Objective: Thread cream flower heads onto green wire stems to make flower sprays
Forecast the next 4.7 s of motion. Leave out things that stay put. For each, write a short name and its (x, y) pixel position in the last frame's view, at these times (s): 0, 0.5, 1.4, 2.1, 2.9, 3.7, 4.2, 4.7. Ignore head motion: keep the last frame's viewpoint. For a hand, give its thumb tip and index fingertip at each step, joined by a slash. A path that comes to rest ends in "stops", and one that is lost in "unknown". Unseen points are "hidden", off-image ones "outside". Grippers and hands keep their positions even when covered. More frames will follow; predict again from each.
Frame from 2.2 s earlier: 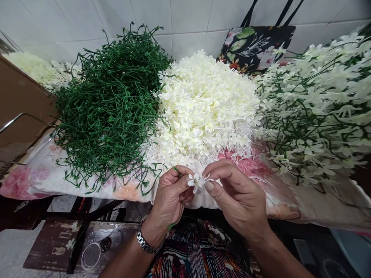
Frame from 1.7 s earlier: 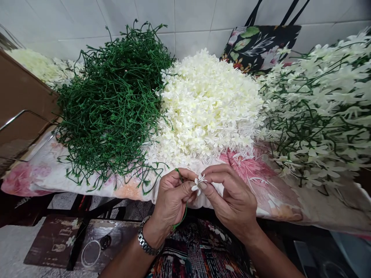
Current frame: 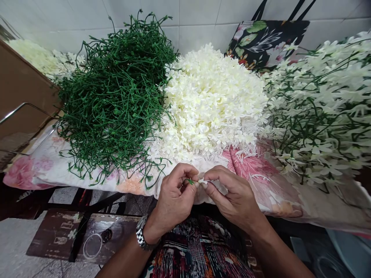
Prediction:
green wire stem: (191, 182) (191, 177) (202, 184) (197, 178) (194, 183) (203, 182) (206, 185) hidden
cream flower head: (201, 181) (209, 183) (208, 184) (200, 177) (200, 180) (207, 181) (208, 183) (229, 176)
left hand: (194, 185)/(198, 181) (190, 178)/(197, 177) (200, 183)/(208, 194) (196, 179)/(195, 192) (197, 181)/(198, 192) (199, 184)/(203, 196) (200, 186)/(206, 199) (218, 186)/(220, 190)
right hand: (208, 181)/(204, 184) (214, 181)/(214, 186) (215, 182)/(211, 189) (205, 178)/(203, 185) (214, 186)/(208, 179) (217, 187)/(207, 186) (219, 184)/(211, 186) (226, 184)/(225, 179)

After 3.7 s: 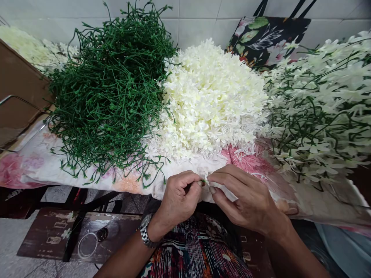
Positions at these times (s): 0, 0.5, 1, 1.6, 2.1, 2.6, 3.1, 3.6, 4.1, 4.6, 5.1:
cream flower head: (206, 180) (208, 182) (228, 174) hidden hidden (226, 179) (212, 185) (205, 180) (203, 177) (203, 179) (205, 181)
left hand: (198, 183)/(202, 195) (200, 185)/(205, 198) (218, 185)/(220, 189) (220, 180)/(220, 190) (220, 180)/(220, 188) (213, 185)/(215, 190) (203, 184)/(208, 197) (197, 179)/(201, 192) (195, 178)/(196, 192) (197, 177)/(198, 190) (195, 182)/(203, 191)
right hand: (217, 186)/(207, 185) (219, 183)/(211, 185) (225, 183)/(225, 177) (221, 186)/(226, 176) (222, 186)/(226, 177) (226, 180)/(225, 176) (221, 185)/(215, 188) (213, 178)/(207, 184) (210, 178)/(204, 182) (212, 180)/(206, 183) (215, 180)/(210, 184)

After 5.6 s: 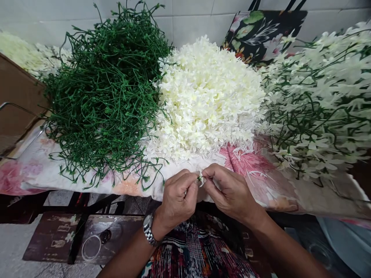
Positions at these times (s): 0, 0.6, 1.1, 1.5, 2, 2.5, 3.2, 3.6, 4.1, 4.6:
green wire stem: (198, 178) (192, 190) (199, 190) (186, 189) (186, 160) (201, 163) (174, 178) (173, 180) (176, 181) (177, 187)
cream flower head: (201, 179) (192, 157) (174, 179) (168, 193) (180, 165) (197, 162) (166, 171) (166, 175) (166, 177) (168, 184)
left hand: (192, 180)/(195, 196) (191, 160)/(191, 164) (193, 188)/(195, 191) (195, 187)/(201, 191) (181, 169)/(189, 161) (189, 168)/(201, 169) (199, 178)/(187, 182) (198, 177)/(185, 182) (197, 178)/(190, 181) (197, 181)/(196, 182)
right hand: (208, 178)/(204, 183) (197, 210)/(190, 203) (215, 199)/(208, 203) (199, 200)/(185, 201) (203, 158)/(200, 166) (210, 164)/(205, 170) (207, 178)/(207, 182) (202, 182)/(201, 184) (203, 182)/(196, 183) (202, 185)/(198, 180)

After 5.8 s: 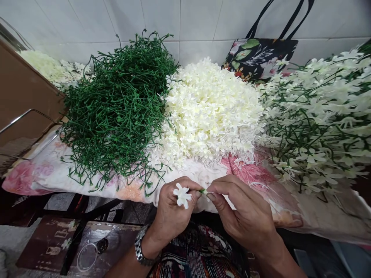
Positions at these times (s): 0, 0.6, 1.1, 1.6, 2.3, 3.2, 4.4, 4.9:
green wire stem: (202, 192) (196, 187) (194, 186) (194, 187) (195, 187) (193, 185) hidden hidden
cream flower head: (182, 195) (186, 190) (186, 187) (179, 190) (186, 191) (178, 184) outside outside
cream flower head: (208, 192) (201, 190) (198, 188) (201, 189) (199, 189) (198, 187) hidden hidden
left hand: (198, 190)/(205, 195) (195, 185)/(200, 194) (193, 184)/(197, 195) (194, 189)/(199, 193) (192, 187)/(199, 193) (193, 184)/(197, 190) (212, 189)/(220, 170) (203, 187)/(212, 182)
right hand: (213, 192)/(208, 195) (205, 187)/(202, 191) (202, 185)/(198, 191) (212, 193)/(205, 190) (205, 186)/(201, 190) (205, 187)/(202, 187) outside outside

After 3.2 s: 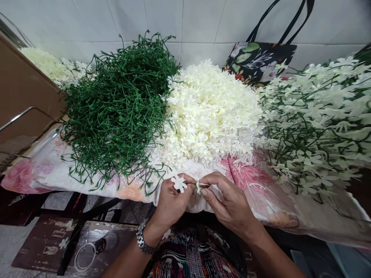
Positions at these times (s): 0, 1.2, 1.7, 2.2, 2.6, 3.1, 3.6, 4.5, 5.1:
cream flower head: (179, 184) outside outside hidden hidden hidden hidden hidden hidden
green wire stem: hidden hidden hidden hidden (162, 172) (172, 172) (180, 192) (171, 187) (166, 181)
small white plastic stamen: hidden hidden hidden hidden hidden hidden hidden (218, 182) (207, 177)
left hand: (193, 183)/(197, 190) (212, 188)/(221, 170) (204, 186)/(213, 182) (185, 199)/(197, 202) (155, 189)/(164, 189) (149, 178)/(157, 180) (168, 170)/(175, 168) (171, 184)/(179, 188) (166, 181)/(172, 182)
right hand: (205, 186)/(203, 186) outside outside (298, 209)/(285, 208) (174, 168)/(167, 164) (197, 171)/(194, 177) (205, 197)/(203, 204) (221, 181)/(220, 186) (214, 180)/(211, 183)

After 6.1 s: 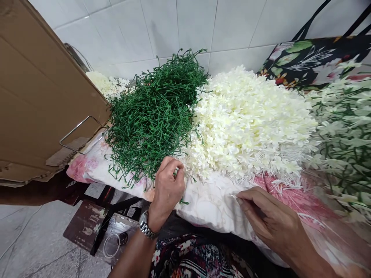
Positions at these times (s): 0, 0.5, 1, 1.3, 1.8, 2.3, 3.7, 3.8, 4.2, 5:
green wire stem: (182, 201) (184, 202) (184, 210) (204, 231) (203, 212) (210, 225) (235, 217) (234, 217) (235, 216) (231, 210)
cream flower head: hidden (185, 161) (192, 177) (213, 191) (222, 199) (220, 205) (244, 221) (242, 220) (243, 221) (237, 213)
small white plastic stamen: (234, 196) (234, 196) (238, 200) (221, 196) (225, 199) hidden hidden hidden hidden hidden
left hand: (179, 169)/(184, 173) (182, 171)/(190, 172) (190, 176)/(189, 178) (209, 189)/(208, 191) (216, 201)/(222, 207) (219, 201)/(219, 204) (235, 213)/(235, 221) (233, 214)/(235, 222) (231, 213)/(240, 224) (231, 209)/(234, 216)
right hand: (243, 201)/(238, 202) (243, 201)/(239, 202) (246, 204)/(243, 209) (230, 200)/(225, 206) (233, 201)/(227, 204) (229, 205)/(224, 209) (250, 217)/(246, 223) (249, 218)/(244, 223) (249, 218)/(241, 220) (239, 212)/(235, 215)

